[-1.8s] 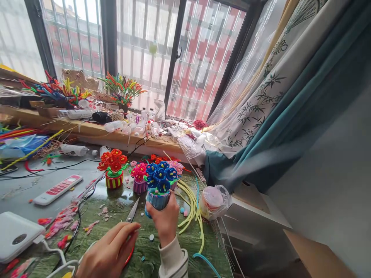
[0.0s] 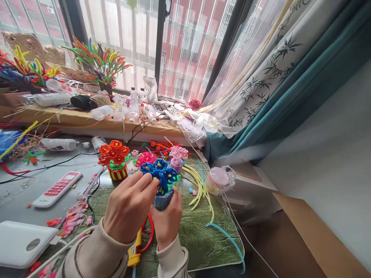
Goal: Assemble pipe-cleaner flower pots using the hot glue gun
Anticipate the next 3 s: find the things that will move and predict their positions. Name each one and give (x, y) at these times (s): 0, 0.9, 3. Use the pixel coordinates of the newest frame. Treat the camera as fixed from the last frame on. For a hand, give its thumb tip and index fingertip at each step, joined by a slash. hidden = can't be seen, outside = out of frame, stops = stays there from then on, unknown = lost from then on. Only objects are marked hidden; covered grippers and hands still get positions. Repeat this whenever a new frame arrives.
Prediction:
blue pipe-cleaner flower pot: (162, 182) (168, 179) (176, 164)
left hand: (158, 183)/(159, 187) (170, 177)/(169, 182) (155, 224)/(153, 236)
right hand: (153, 199)/(170, 187) (162, 194)/(178, 183) (165, 179)/(172, 170)

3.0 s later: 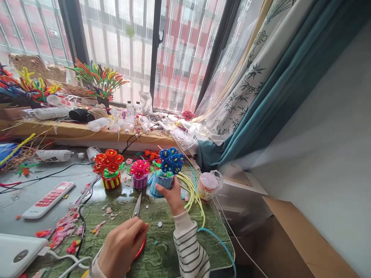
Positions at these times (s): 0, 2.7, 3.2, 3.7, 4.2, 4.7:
blue pipe-cleaner flower pot: (168, 169) hidden (170, 188) (166, 184) (162, 180) (162, 186)
left hand: (145, 223)/(144, 236) (145, 221)/(143, 227) (146, 218)/(142, 225) (145, 211)/(145, 217) (145, 215)/(141, 224) (143, 214)/(141, 220)

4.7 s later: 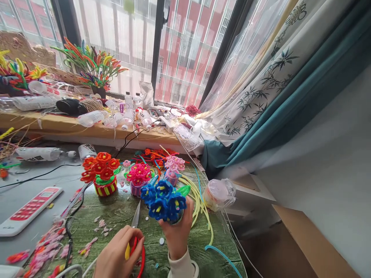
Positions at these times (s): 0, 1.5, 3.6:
left hand: (142, 239)/(139, 244) (144, 240)/(142, 245) (146, 244)/(144, 252)

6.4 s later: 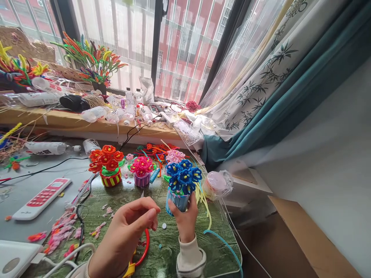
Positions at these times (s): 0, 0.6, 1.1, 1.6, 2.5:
left hand: (158, 211)/(155, 220) (151, 203)/(151, 215) (154, 214)/(149, 222) (160, 234)/(153, 237) (163, 214)/(161, 220)

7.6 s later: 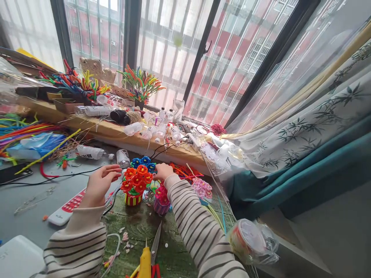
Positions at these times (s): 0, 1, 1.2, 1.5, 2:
small pink pipe-cleaner flower: hidden (200, 234) (199, 276) outside outside
left hand: (119, 165)/(120, 168) (213, 270)/(209, 265) outside outside outside
right hand: (153, 176)/(155, 171) (222, 267)/(211, 255) outside outside outside

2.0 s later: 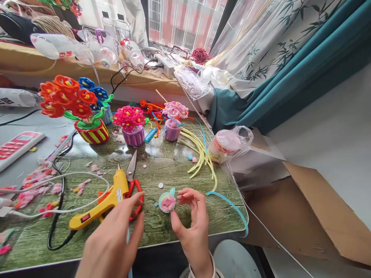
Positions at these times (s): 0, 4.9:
small pink pipe-cleaner flower: (168, 204) (181, 192)
right hand: (175, 211)/(182, 197) (176, 202)/(178, 183)

